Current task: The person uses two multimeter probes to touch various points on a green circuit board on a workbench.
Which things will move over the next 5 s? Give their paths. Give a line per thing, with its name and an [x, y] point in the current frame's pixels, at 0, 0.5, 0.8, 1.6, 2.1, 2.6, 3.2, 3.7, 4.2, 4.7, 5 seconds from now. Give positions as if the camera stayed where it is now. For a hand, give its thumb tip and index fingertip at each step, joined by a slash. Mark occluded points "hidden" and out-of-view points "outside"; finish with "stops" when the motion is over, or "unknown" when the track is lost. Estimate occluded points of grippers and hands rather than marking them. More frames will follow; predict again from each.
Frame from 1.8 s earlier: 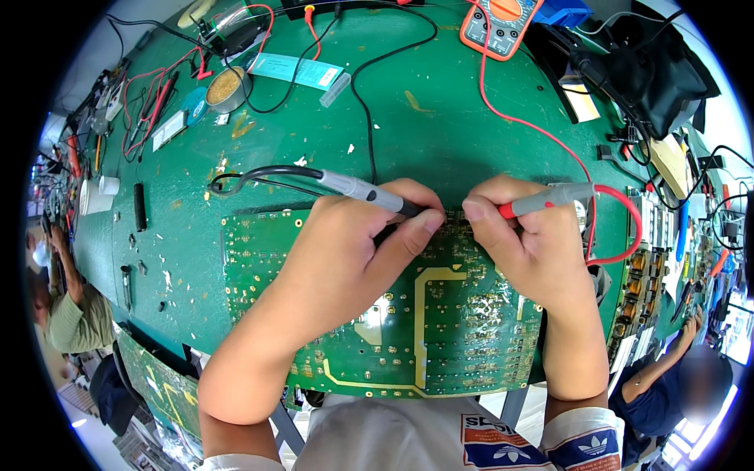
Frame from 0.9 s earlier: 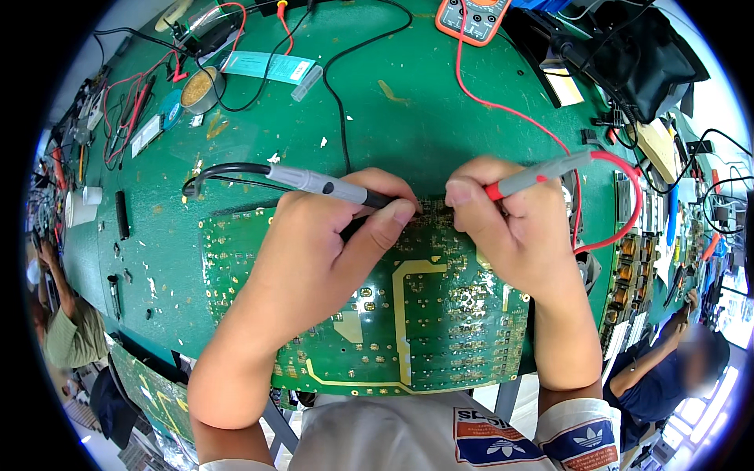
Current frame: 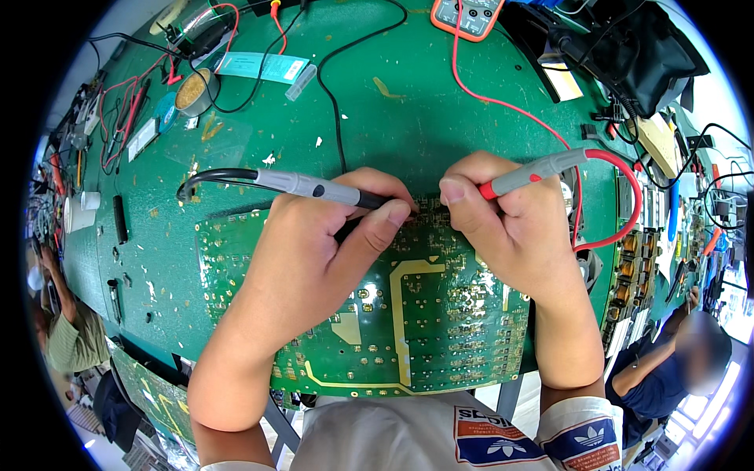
grey and black multimeter probe: [319, 190] [336, 189] [336, 187] [299, 153] [294, 179] [296, 189] [305, 203] [329, 209] [333, 206] stops
grey and red multimeter probe: [525, 175] [511, 186] [507, 182] [526, 166] [520, 177] [517, 179] [513, 184] [495, 196] [492, 186] [496, 181] [501, 178]
left hand: [398, 210]/[398, 205] [394, 213]/[397, 216] [394, 212]/[397, 215] [360, 191]/[368, 198] [363, 200]/[369, 210] [372, 206]/[373, 211] [373, 211]/[377, 208] [380, 218]/[384, 202] stops
right hand: [441, 192]/[462, 207] [436, 203]/[449, 207] [435, 201]/[445, 202] [430, 182]/[438, 194] [422, 193]/[430, 194] [417, 195]/[427, 194] [414, 197]/[426, 198] [410, 203]/[420, 198] [413, 197]/[421, 198] [414, 195]/[423, 198] [417, 195]/[428, 200]

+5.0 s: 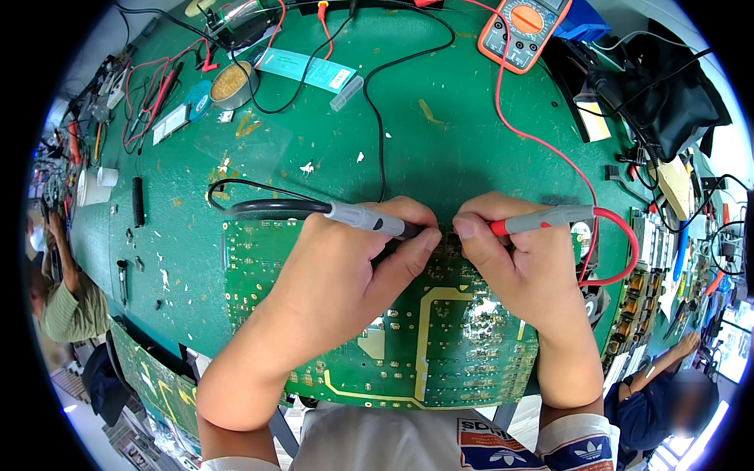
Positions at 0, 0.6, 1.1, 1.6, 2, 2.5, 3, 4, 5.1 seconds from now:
grey and black multimeter probe: [376, 221] [358, 231] [363, 230] [383, 226] [379, 223] [366, 226] [370, 227] [359, 227] hidden
grey and red multimeter probe: [535, 220] [546, 217] [543, 218] [530, 236] [534, 226] [543, 218] [540, 221] stops

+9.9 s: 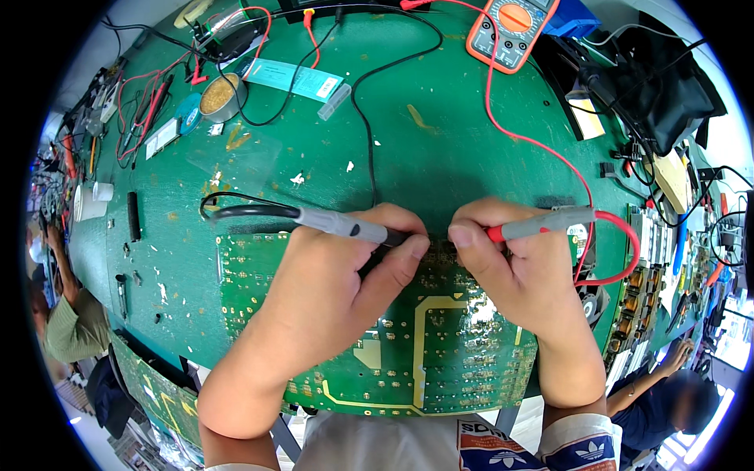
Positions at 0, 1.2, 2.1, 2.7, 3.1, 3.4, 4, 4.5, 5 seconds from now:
grey and black multimeter probe: [353, 228] [338, 241] [342, 252] [375, 259] [361, 256] [355, 259] [356, 261] [368, 257] [358, 261]
grey and red multimeter probe: [535, 225] [558, 225] [553, 227] [533, 226] [544, 218] [548, 217] [546, 221] [537, 229] [555, 219]
left hand: [415, 248]/[415, 238] [422, 253]/[423, 248] [425, 258]/[424, 240] [434, 261]/[432, 244] [430, 258]/[428, 245] [430, 259]/[427, 244] [429, 259]/[428, 243] [433, 260]/[429, 244] [424, 257]/[429, 241]
right hand: [454, 232]/[461, 238] [474, 226]/[475, 235] [467, 226]/[479, 240] [461, 231]/[474, 242] [466, 228]/[483, 242] [473, 224]/[479, 234] [469, 226]/[480, 237] [469, 230]/[472, 239] [479, 222]/[478, 233]

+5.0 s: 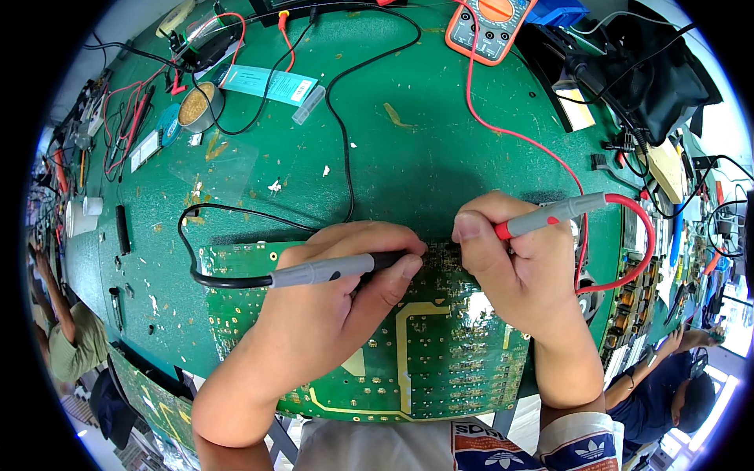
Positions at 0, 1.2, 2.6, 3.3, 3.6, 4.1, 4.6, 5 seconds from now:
grey and black multimeter probe: [336, 268] [341, 267] [240, 209] [284, 207] [330, 231] [339, 255] [343, 267] [350, 279]
grey and red multimeter probe: [542, 218] [529, 227] [588, 198] hidden [741, 286] [580, 246] [570, 258] [564, 257]
left hand: [403, 262]/[409, 245] [405, 265]/[409, 246] [315, 201]/[346, 205] [355, 210]/[377, 200] [403, 243]/[411, 242] [416, 264]/[423, 250] [426, 270]/[427, 252] [423, 274]/[429, 258]
right hand: [460, 224]/[460, 235] [449, 232]/[463, 245] [549, 192]/[523, 226] unknown

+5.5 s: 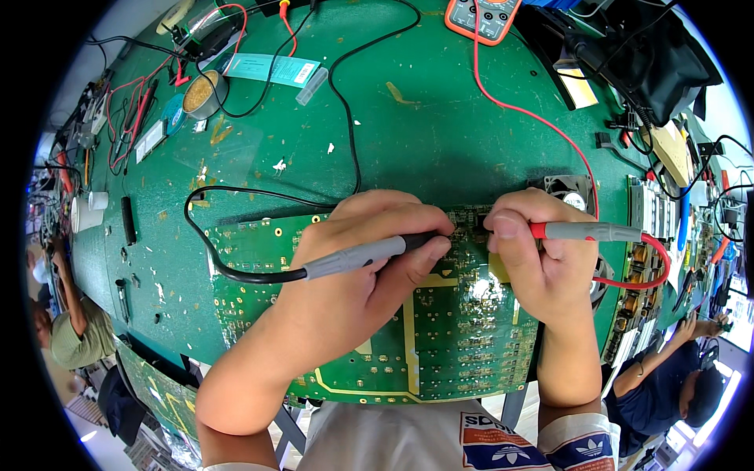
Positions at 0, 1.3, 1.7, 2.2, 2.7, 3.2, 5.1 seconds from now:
grey and black multimeter probe: [370, 253] [360, 256] [374, 254] [373, 253] [374, 252] [365, 243] [333, 209]
grey and red multimeter probe: [574, 231] [574, 228] [567, 246] [566, 259] [570, 246] [576, 241] [557, 253]
left hand: [433, 245]/[437, 226] [431, 247]/[438, 231] [434, 249]/[439, 227] [433, 246]/[439, 223] [434, 247]/[440, 225] [431, 241]/[438, 226] [400, 228]/[413, 217]
right hand: [483, 225]/[493, 220] [481, 223]/[492, 220] [474, 229]/[489, 227] [471, 231]/[487, 230] [476, 226]/[490, 224] [478, 225]/[493, 223] [461, 243]/[475, 231]

